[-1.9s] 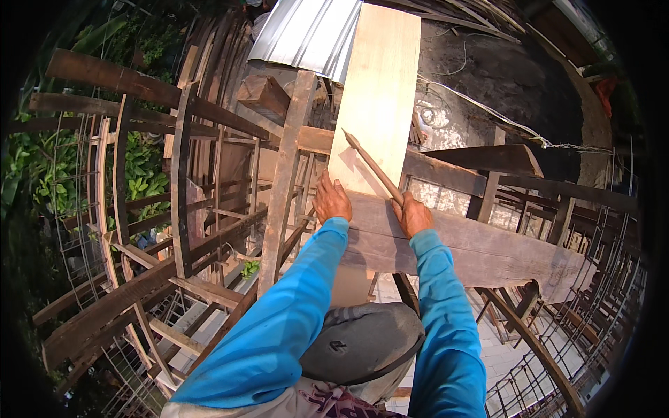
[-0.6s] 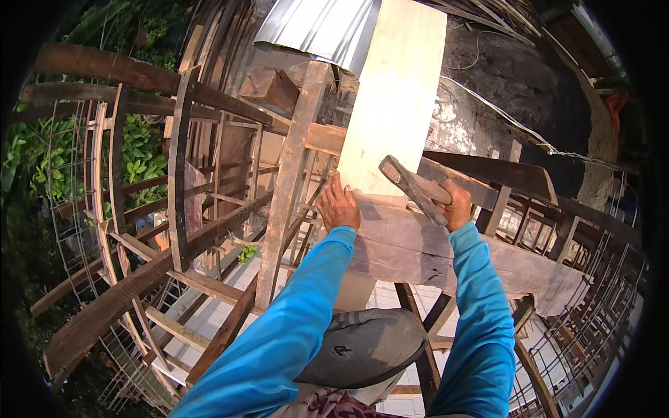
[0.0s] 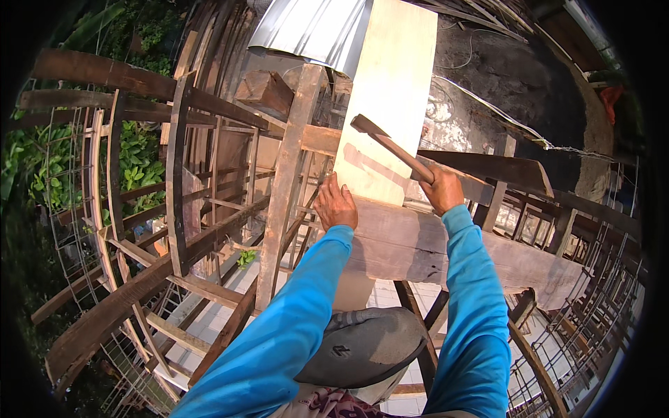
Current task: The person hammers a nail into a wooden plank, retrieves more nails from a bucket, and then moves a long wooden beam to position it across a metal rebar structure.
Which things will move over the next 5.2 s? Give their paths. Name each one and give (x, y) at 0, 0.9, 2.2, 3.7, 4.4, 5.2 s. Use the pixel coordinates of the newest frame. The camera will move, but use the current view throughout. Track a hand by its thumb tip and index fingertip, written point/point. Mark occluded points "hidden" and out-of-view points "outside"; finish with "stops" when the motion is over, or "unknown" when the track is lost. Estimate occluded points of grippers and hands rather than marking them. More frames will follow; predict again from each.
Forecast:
wooden-handled hatchet hammer: (393, 148) (394, 166) (391, 161) (360, 411) outside (287, 405)
left hand: (345, 190)/(334, 176) (349, 187)/(337, 173) (350, 185)/(337, 171) (338, 161)/(324, 149) outside outside
right hand: (424, 184)/(430, 176) (429, 189)/(435, 187) (423, 192)/(430, 190) outside outside (284, 417)/(280, 406)

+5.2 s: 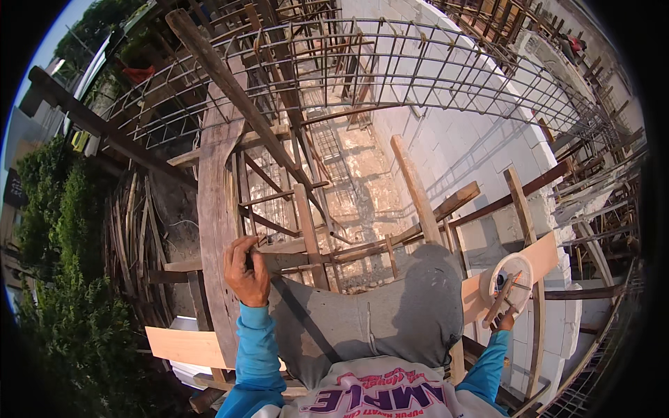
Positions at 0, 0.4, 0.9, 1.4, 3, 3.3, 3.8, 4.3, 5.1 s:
wooden-handled hatchet hammer: (501, 299) (487, 302) hidden hidden hidden hidden hidden hidden hidden
long steel rebar cage: (460, 73) (460, 73) (460, 73) (460, 73) (460, 73) (460, 73) (460, 73) (460, 73) (232, 79)
left hand: (252, 253)/(253, 240) (249, 267)/(246, 254) (270, 262)/(265, 250) (265, 282)/(248, 267) (21, 146)/(26, 149) unknown
right hand: (513, 302)/(504, 307) (513, 250)/(515, 241) (418, 274)/(419, 261) (428, 312)/(428, 299) (213, 32)/(232, 32) (214, 39)/(234, 40) (208, 41)/(228, 43) (219, 42)/(235, 43) (154, 78)/(162, 80)

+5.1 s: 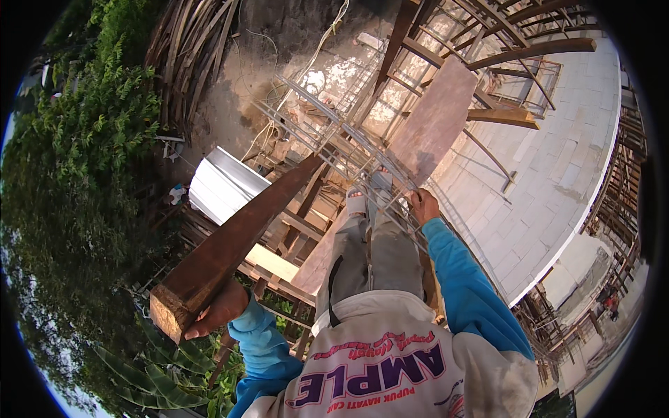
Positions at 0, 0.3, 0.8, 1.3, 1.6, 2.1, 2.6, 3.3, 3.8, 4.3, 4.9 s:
long steel rebar cage: (444, 225) (429, 217) (427, 204) (437, 217) (429, 225) (421, 219) (433, 223) stops
left hand: (187, 335)/(164, 297) (194, 350)/(164, 306) (199, 359)/(168, 313) (188, 222)/(191, 200) (300, 150)/(299, 149) (317, 148)/(318, 146) (321, 144)/(320, 143) (317, 130)/(314, 112) (320, 148)/(324, 136) (317, 149)/(317, 140) (325, 129)/(322, 126)
right hand: (414, 197)/(416, 194) (357, 194)/(368, 187) (367, 193)/(378, 190) (363, 198)/(375, 201) (365, 198)/(376, 205) (367, 199)/(373, 207) stops

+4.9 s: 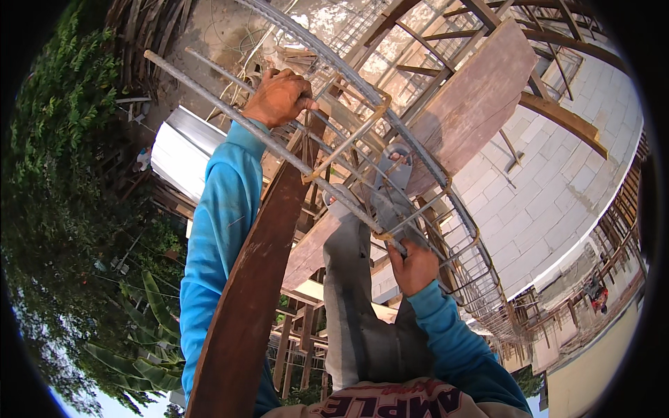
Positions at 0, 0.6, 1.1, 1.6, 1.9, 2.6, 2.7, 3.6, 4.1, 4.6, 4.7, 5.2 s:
long steel rebar cage: (455, 240) (456, 242) (457, 242) (459, 242) (456, 241) (459, 249) (459, 252) (471, 260) (480, 259) (479, 257) (478, 261) (484, 260)
left hand: (313, 103)/(307, 96) (284, 129)/(285, 111) (298, 122)/(308, 110) (289, 130)/(284, 138) (310, 109)/(301, 104) (272, 212)/(275, 198) (285, 214)/(286, 195) (234, 226)/(242, 226) (240, 195)/(248, 194) (232, 170)/(240, 177) (238, 165)/(246, 172) (258, 179)/(263, 180)
right hand: (392, 250)/(401, 248) (392, 251)/(401, 246) (393, 251)/(402, 248) (391, 250)/(400, 247) (389, 249)/(400, 249) (391, 245)/(399, 247) (391, 243)/(399, 245) (389, 230)/(403, 226) (396, 216)/(405, 211) (390, 197)/(402, 195) (389, 198)/(400, 200) (391, 189)/(403, 182)

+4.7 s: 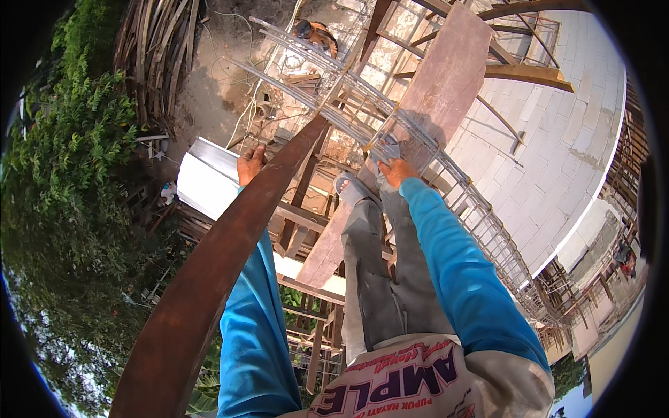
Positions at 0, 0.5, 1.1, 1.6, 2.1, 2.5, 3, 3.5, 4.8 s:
long steel rebar cage: (468, 204) (474, 203) (473, 207) (479, 214) (465, 205) (479, 210) stops
left hand: (259, 147)/(264, 153) (274, 159)/(278, 161) (286, 186)/(277, 184) (247, 220)/(243, 209) (249, 187)/(247, 172) (212, 243)/(211, 219) unknown
right hand: (377, 163)/(389, 167) (377, 156)/(389, 153) (376, 158)/(386, 151) (395, 165)/(397, 156) (383, 157)/(383, 151) (421, 209)/(424, 201) (479, 281)/(483, 280) (472, 295)/(477, 291) (472, 289)/(473, 288)

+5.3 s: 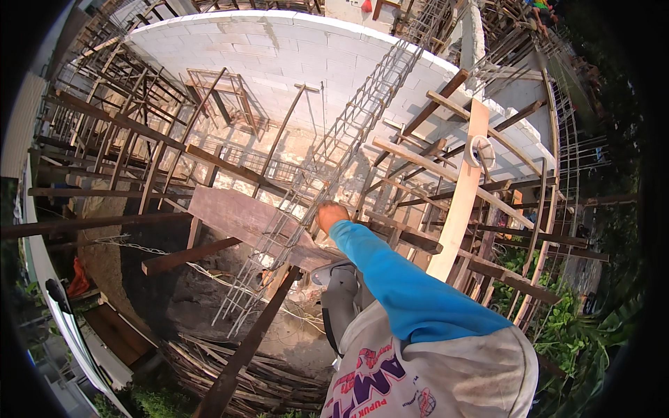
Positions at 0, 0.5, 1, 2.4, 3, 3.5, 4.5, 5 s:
right hand: (320, 216)/(326, 209) (321, 212)/(328, 208) (325, 210)/(336, 206) (336, 192)/(343, 185) (279, 187)/(285, 181) (185, 246)/(190, 243) (162, 294)/(166, 293) outside

